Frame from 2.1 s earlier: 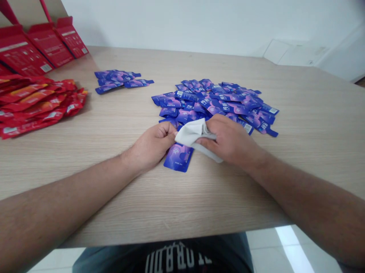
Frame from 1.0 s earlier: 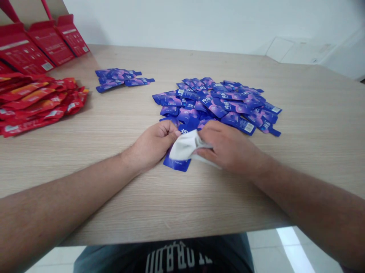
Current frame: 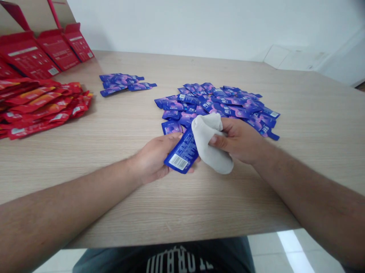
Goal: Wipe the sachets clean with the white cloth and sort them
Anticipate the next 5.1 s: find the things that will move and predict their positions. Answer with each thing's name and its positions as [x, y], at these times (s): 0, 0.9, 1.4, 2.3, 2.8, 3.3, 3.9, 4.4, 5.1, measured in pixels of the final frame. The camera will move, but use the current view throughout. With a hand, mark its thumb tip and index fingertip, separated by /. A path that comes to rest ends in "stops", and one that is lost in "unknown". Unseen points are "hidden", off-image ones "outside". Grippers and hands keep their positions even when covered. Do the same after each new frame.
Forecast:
white cloth: [209, 141] [196, 139] [180, 165] [197, 137] [180, 160] [185, 153] [181, 160] [186, 151] [185, 154]
blue-purple sachet: [184, 152] [183, 155] [187, 143] [184, 154] [190, 139] [191, 135] [192, 138] [190, 134] [191, 134]
left hand: [187, 136]/[193, 143] [188, 137]/[179, 143] stops
right hand: [204, 145]/[198, 136] [200, 145]/[206, 141] [195, 159]/[200, 156] [196, 148]/[204, 145] [193, 158]/[199, 154] [195, 156]/[200, 152] [195, 156]/[200, 153] [196, 153]/[201, 150] [196, 154]/[202, 150]

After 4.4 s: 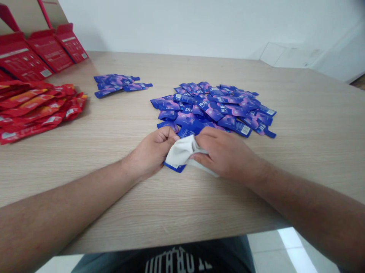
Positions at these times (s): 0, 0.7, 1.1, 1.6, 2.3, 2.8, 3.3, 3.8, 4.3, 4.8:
white cloth: [183, 152] [182, 154] [189, 143] [191, 141] [191, 142] [195, 138] [192, 145] [192, 141] [196, 134] [196, 135]
blue-purple sachet: [185, 134] [185, 135] [177, 159] [177, 158] [177, 158] [152, 120] [105, 87] stops
blue-purple sachet: [167, 125] [167, 125] [167, 125] [167, 125] [167, 125] [167, 125] [167, 125] [167, 125] [174, 145] [148, 152]
left hand: [184, 138]/[176, 143] [185, 138]/[176, 143] [184, 138]/[175, 143] [184, 138]/[175, 142] [182, 138]/[175, 142] [155, 112]/[148, 118] [112, 71]/[111, 66] [160, 121]/[161, 118] [168, 147]/[180, 138] [149, 152]/[150, 146]
right hand: [193, 154]/[198, 150] [193, 154]/[199, 150] [194, 150]/[201, 146] [195, 148]/[202, 145] [194, 149]/[201, 146] [200, 138]/[207, 137] [197, 144]/[201, 144] [197, 143]/[203, 141] [199, 137]/[205, 135] [199, 137]/[204, 135]

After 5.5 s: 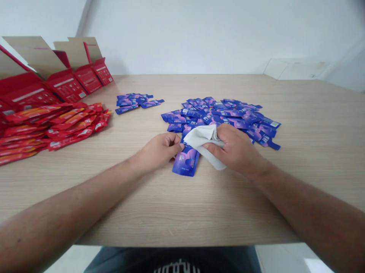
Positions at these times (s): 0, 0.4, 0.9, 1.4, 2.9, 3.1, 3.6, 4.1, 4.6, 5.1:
white cloth: [201, 140] [198, 144] [186, 164] [193, 152] [193, 153] [189, 162] [193, 154] [188, 163] [194, 151] [189, 161]
blue-purple sachet: [187, 159] [189, 163] [182, 176] [185, 169] [183, 168] [182, 174] [183, 169] [181, 176] [183, 169] [181, 175]
left hand: [187, 146]/[179, 150] [190, 153]/[184, 153] [188, 157]/[183, 160] [188, 156]/[181, 159] stops
right hand: [205, 144]/[211, 141] [200, 150]/[207, 147] [196, 163]/[203, 160] [196, 162]/[203, 158] [196, 161]/[203, 158] [196, 165]/[201, 161] [197, 160]/[203, 157] [196, 164]/[202, 160] [197, 159]/[204, 156] [197, 162]/[203, 158]

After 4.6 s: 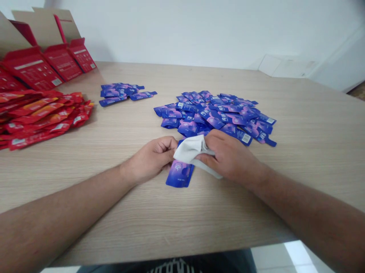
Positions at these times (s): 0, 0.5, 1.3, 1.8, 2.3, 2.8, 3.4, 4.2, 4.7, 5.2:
white cloth: [192, 149] [186, 160] [195, 145] [186, 161] [191, 150] [192, 148] [173, 197] [196, 165] [200, 155] [185, 162]
blue-purple sachet: [181, 171] [179, 179] [181, 169] [179, 179] [181, 172] [180, 173] [182, 157] [167, 168] [184, 168] [181, 180]
left hand: [184, 152]/[176, 156] [184, 152]/[176, 156] [184, 153]/[176, 157] [184, 153]/[176, 157] [185, 153]/[177, 157] [185, 155]/[177, 158] [183, 148]/[174, 151] [186, 158]/[185, 168] [187, 153]/[179, 155] [186, 155]/[177, 158]
right hand: [196, 158]/[202, 155] [195, 161]/[201, 157] [196, 155]/[204, 152] [195, 162]/[201, 157] [195, 158]/[202, 154] [195, 158]/[201, 153] [188, 190]/[188, 186] [197, 173]/[189, 159] [197, 160]/[193, 149] [195, 164]/[202, 159]

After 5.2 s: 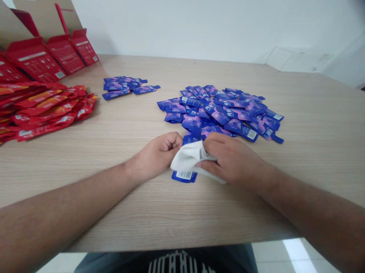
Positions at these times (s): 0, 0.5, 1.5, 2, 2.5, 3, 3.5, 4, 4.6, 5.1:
white cloth: [189, 156] [193, 149] [191, 158] [194, 153] [190, 156] [202, 139] [195, 148] [196, 146] [200, 139] [187, 168]
blue-purple sachet: [185, 174] [186, 168] [184, 173] [184, 170] [183, 173] [188, 160] [185, 169] [186, 167] [187, 160] [190, 146]
right hand: [199, 158]/[206, 153] [198, 159]/[205, 155] [201, 162]/[204, 157] [200, 159]/[206, 155] [199, 157]/[206, 153] [202, 147]/[208, 141] [200, 152]/[206, 147] [200, 152]/[207, 147] [201, 151]/[208, 146] [200, 162]/[204, 157]

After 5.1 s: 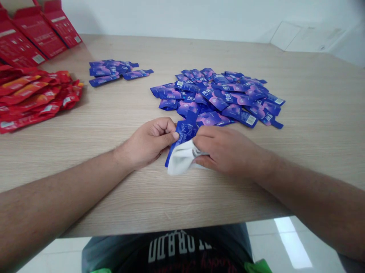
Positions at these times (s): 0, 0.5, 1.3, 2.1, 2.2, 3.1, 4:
white cloth: [182, 156] [193, 132] [189, 139] [183, 151] [193, 131] [182, 154] [185, 149]
blue-purple sachet: [184, 133] [181, 152] [179, 158] [185, 130] [181, 152] [185, 132] [185, 130]
right hand: [195, 149]/[199, 144] [196, 143]/[201, 138] [197, 144]/[202, 139] [196, 148]/[200, 143] [196, 142]/[202, 137] [196, 150]/[200, 145] [197, 147]/[201, 143]

